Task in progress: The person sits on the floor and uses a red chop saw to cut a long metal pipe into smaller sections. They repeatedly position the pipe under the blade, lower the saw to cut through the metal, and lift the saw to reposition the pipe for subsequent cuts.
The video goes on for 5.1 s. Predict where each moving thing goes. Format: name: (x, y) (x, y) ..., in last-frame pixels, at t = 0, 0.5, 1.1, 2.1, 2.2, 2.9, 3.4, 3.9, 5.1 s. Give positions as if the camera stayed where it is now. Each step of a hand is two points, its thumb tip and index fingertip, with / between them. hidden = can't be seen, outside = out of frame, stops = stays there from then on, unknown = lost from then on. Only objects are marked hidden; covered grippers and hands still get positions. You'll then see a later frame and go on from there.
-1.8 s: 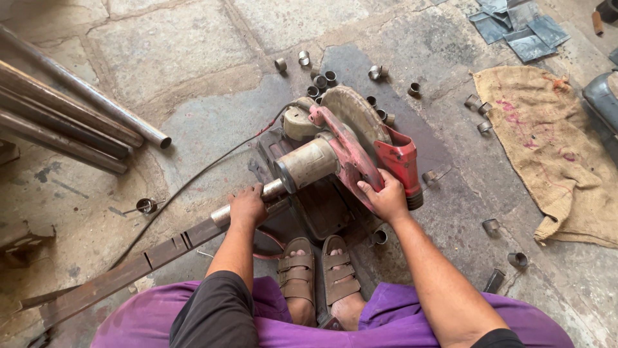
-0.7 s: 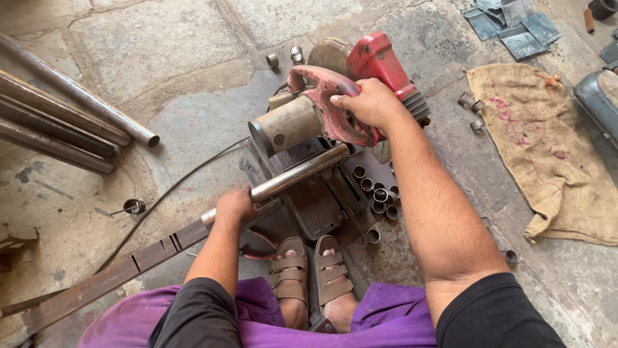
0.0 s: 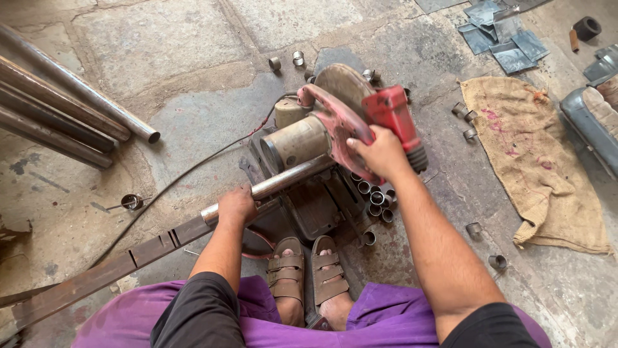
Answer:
red chop saw: (342, 129) (341, 141) (342, 144) (341, 145) (341, 144) (340, 146) (341, 147) (340, 149) (339, 153)
left hand: (259, 205)/(246, 193) (258, 205)/(246, 191) (256, 205)/(245, 191) (253, 206)/(246, 192) (253, 206)/(246, 192) (255, 205)/(245, 191) (255, 206)/(245, 190) (250, 205)/(245, 190) (247, 205)/(245, 191)
right hand: (350, 143)/(359, 141) (351, 166)/(360, 158) (352, 170)/(359, 162) (351, 171)/(358, 162) (351, 172)/(358, 163) (351, 173)/(358, 164) (352, 174)/(358, 165) (352, 177)/(358, 166) (351, 184)/(358, 173)

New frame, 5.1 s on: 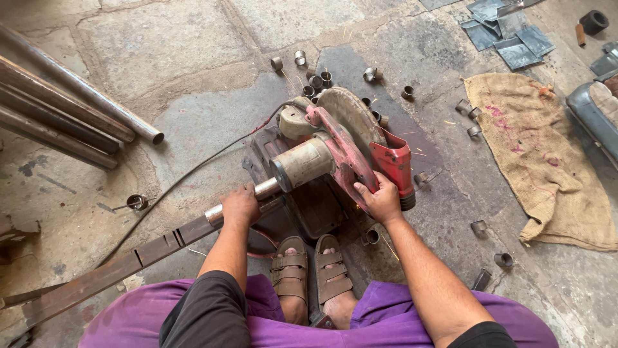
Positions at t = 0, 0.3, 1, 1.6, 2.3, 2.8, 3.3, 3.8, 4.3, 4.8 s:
red chop saw: (344, 153) (344, 153) (340, 106) (342, 108) (343, 136) (345, 141) stops
right hand: (356, 184)/(363, 173) (355, 184)/(363, 172) (340, 102)/(349, 107) (343, 107)/(353, 110) (356, 159)/(366, 152) (357, 169)/(365, 160) stops

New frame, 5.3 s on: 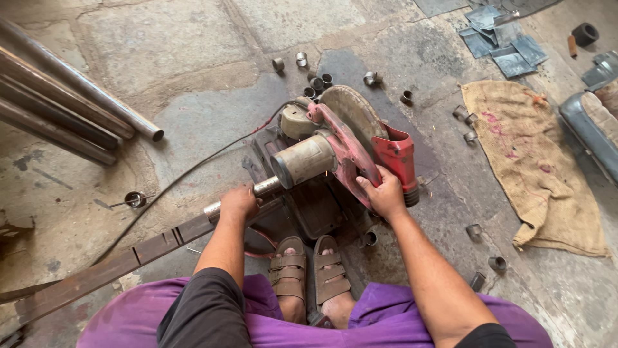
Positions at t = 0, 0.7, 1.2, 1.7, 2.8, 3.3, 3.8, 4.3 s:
red chop saw: (346, 149) (342, 91) (342, 96) (349, 104) (347, 87) (349, 113) stops
shiny metal pipe: (275, 183) (277, 181) (291, 188) (302, 181) (279, 178) (283, 190) (280, 191) (286, 180)
left hand: (261, 202)/(251, 188) (253, 203)/(250, 184) (270, 203)/(267, 182) (280, 197)/(277, 183) (261, 200)/(255, 184) (266, 213)/(260, 193) (263, 213)/(257, 196) (266, 198)/(266, 182)
right hand: (358, 178)/(364, 167) (339, 79)/(350, 87) (341, 83)/(352, 91) (353, 91)/(371, 80) (356, 87)/(367, 58) (361, 109)/(366, 103) (361, 124)/(360, 110) (363, 121)/(362, 108)

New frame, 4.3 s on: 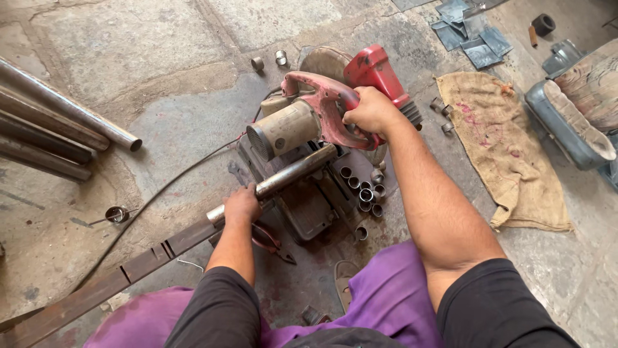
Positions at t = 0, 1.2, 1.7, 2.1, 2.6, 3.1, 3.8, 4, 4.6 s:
red chop saw: (331, 110) (333, 135) (333, 138) (333, 137) (333, 137) (333, 138) stops
right hand: (345, 120)/(344, 108) (346, 163)/(352, 149) stops

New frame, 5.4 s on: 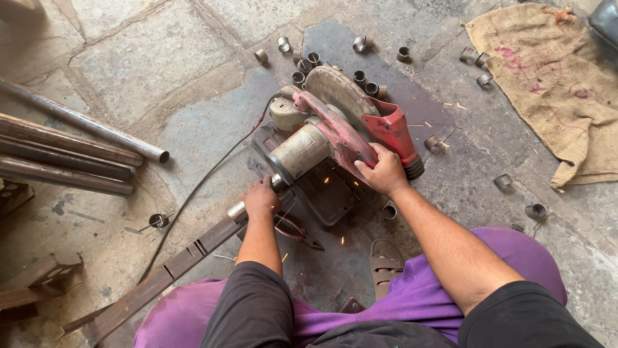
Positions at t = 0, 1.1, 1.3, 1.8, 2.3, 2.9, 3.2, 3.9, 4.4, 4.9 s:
red chop saw: (340, 134) (340, 138) (341, 138) (341, 118) (330, 100) (330, 102) (330, 103) (327, 108) (334, 123) (338, 133)
right hand: (356, 162)/(365, 146) (357, 167)/(365, 152) (357, 168)/(367, 151) (349, 137)/(357, 123) (334, 106)/(340, 100) (335, 108)/(339, 102) (335, 110)/(337, 103) (337, 119)/(341, 112) (349, 146)/(358, 138) (355, 159)/(363, 147)

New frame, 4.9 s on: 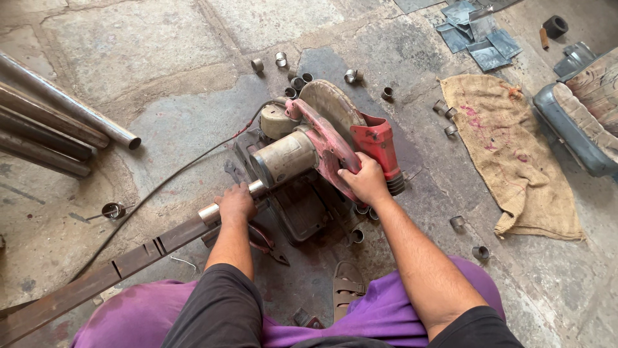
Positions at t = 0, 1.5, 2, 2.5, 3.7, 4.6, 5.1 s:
red chop saw: (327, 144) (327, 146) (327, 147) (328, 148) (327, 152) (326, 115) (325, 104)
right hand: (340, 170)/(347, 161) (341, 172)/(347, 162) (341, 173)/(347, 162) (341, 174)/(347, 163) (341, 178)/(347, 167) (331, 120)/(334, 117) (325, 101)/(331, 103)

